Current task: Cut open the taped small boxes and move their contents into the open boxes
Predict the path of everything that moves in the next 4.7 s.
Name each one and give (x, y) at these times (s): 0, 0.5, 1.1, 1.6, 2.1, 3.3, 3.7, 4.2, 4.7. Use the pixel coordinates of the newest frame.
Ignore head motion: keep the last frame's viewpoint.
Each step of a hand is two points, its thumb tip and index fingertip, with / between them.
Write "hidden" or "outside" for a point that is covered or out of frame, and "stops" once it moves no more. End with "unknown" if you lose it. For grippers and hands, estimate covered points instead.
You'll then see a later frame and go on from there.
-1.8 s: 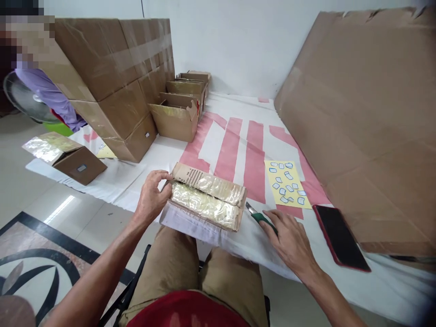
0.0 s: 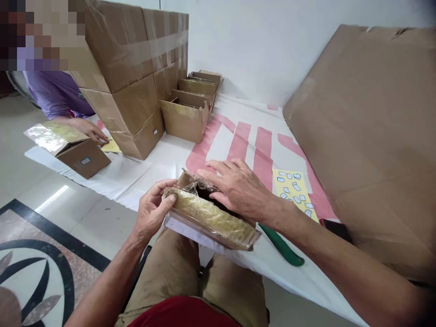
small taped cardboard box with torn flaps: (211, 214) (213, 216) (215, 215) (221, 213) (220, 214) (220, 219) (213, 223) (214, 223) (194, 221)
red snack packet: hidden hidden hidden hidden (214, 222) (214, 222) (200, 218) (211, 201) hidden
left hand: (177, 194)/(175, 184) (192, 194)/(188, 198) (191, 198)/(185, 201) (198, 199)/(192, 205) (184, 218)/(187, 223) (196, 215)/(191, 213) (178, 238)/(188, 235) (181, 235)/(192, 235) (205, 265)/(208, 180)
right hand: (209, 193)/(198, 176) (191, 182)/(187, 190) (238, 187)/(233, 188) (220, 181)/(216, 184) (215, 182)/(213, 177) (201, 179)/(200, 176) (217, 219)/(213, 227) (225, 192)/(218, 196) unknown

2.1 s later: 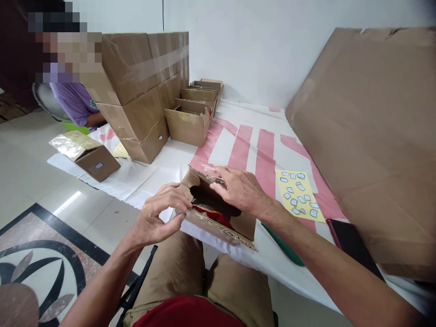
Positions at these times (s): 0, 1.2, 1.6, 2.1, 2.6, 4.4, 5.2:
small taped cardboard box with torn flaps: (219, 209) (220, 214) (213, 217) (214, 217) (192, 207) (192, 207) (216, 201)
red snack packet: (215, 216) (215, 216) (201, 213) (210, 196) hidden (186, 138) (184, 137)
left hand: (185, 211)/(188, 215) (197, 210)/(193, 208) (181, 230)/(190, 227) (184, 228)/(194, 228) (199, 241)/(203, 174) (179, 142)/(176, 138) (175, 220)/(175, 201)
right hand: (215, 181)/(214, 176) (203, 179)/(202, 176) (217, 214)/(214, 222) (224, 189)/(218, 193) unknown

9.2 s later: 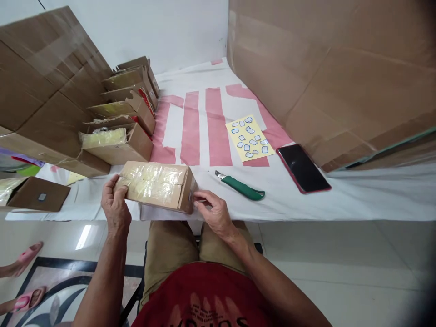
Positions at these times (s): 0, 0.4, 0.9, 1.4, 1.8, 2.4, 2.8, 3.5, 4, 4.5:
green utility knife: (240, 186) (240, 186) (240, 186) (240, 186) (240, 186) (240, 186) (235, 172) (129, 172) (141, 176) (204, 167)
small taped cardboard box: (157, 186) (155, 187) (151, 187) (150, 187) (151, 184) (150, 184) (147, 188) (140, 189) (142, 189) (149, 187)
small blue-edged white sticker: (193, 198) (191, 197) (188, 195) (241, 163) (247, 128) hidden hidden hidden hidden hidden
left hand: (125, 187)/(119, 176) (125, 188)/(118, 176) (125, 189)/(119, 178) (126, 189)/(120, 179) (127, 188)/(121, 179) (126, 188)/(121, 180) (121, 193)/(121, 183) (119, 181)/(127, 170) stops
right hand: (196, 202)/(192, 197) (193, 199)/(188, 201) (194, 197)/(189, 199) (248, 164)/(245, 168) (251, 129)/(248, 133) (250, 149)/(250, 149) (239, 172)/(240, 176) (141, 172)/(149, 174) (164, 176)/(165, 177) (209, 170)/(217, 174)

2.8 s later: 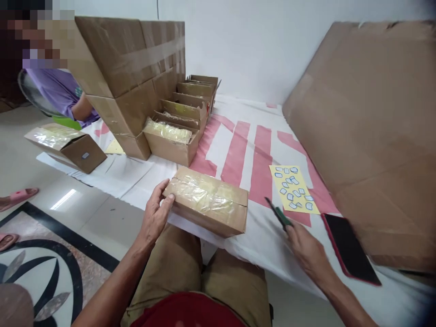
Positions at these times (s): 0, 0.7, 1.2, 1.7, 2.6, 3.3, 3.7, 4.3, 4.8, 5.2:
green utility knife: (283, 220) (201, 179) (209, 187) (295, 216) (283, 221) hidden hidden hidden (286, 242) (286, 242)
small taped cardboard box: (208, 202) (201, 199) (199, 198) (207, 200) (208, 204) (206, 210) (209, 210) (213, 212) (210, 236) (210, 236)
pack of wet wipes: hidden hidden hidden hidden hidden (197, 197) (196, 194) (207, 200) (215, 186) (204, 177)
left hand: (172, 192)/(169, 179) (171, 178)/(179, 169) (170, 180)/(177, 170) (170, 180)/(177, 171) (172, 186)/(174, 180) (169, 211)/(176, 205) (188, 209)/(190, 213) (178, 205)/(177, 191) (156, 187)/(160, 163) (171, 171)/(172, 164)
right hand: (286, 222)/(281, 224) (206, 182)/(205, 185) (224, 195)/(222, 196) (291, 218)/(284, 221) (290, 226)/(283, 215) (212, 206)/(210, 204) (207, 204)/(199, 189) (218, 202)/(211, 186) (241, 180)/(235, 156) (229, 212)/(254, 142)

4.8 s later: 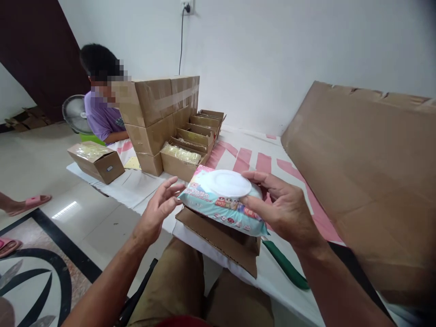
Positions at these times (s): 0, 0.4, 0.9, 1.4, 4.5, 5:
small taped cardboard box: (96, 162) (96, 162) (96, 162) (96, 162) (131, 174) (129, 175)
pack of wet wipes: (223, 200) (214, 193) (248, 108) (163, 169) hidden hidden
left hand: (179, 197)/(179, 180) (191, 186)/(190, 181) (215, 93)/(213, 100) (151, 170)/(148, 171) unknown
right hand: (242, 196)/(238, 179) (234, 219)/(251, 170) (262, 130)/(295, 82) (181, 181)/(175, 162) (146, 175)/(146, 173) (145, 178)/(149, 176)

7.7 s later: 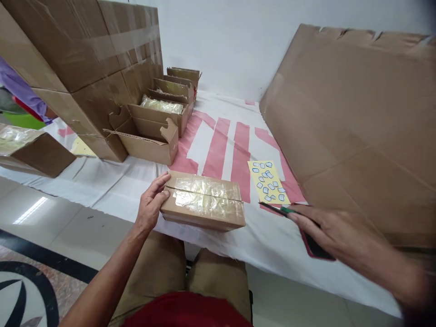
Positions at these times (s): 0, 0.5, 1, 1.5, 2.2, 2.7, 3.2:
green utility knife: (287, 212) (264, 245) stops
small taped cardboard box: (204, 201) (204, 203) (205, 202) (202, 211) (207, 203) (186, 225) (186, 225)
yellow snack box: hidden hidden hidden (203, 190) (228, 161) (158, 142) outside
left hand: (167, 191)/(169, 177) (172, 202)/(167, 193) (178, 202)/(177, 186) (177, 211)/(171, 215) (166, 208)/(172, 198) (93, 169)/(103, 132) (64, 30)/(63, 11)
right hand: (282, 216)/(277, 214) (255, 213)/(246, 207) (241, 200)/(237, 195) (231, 208)/(218, 203) (237, 171)/(236, 148) (181, 160)/(208, 75) (198, 3)/outside

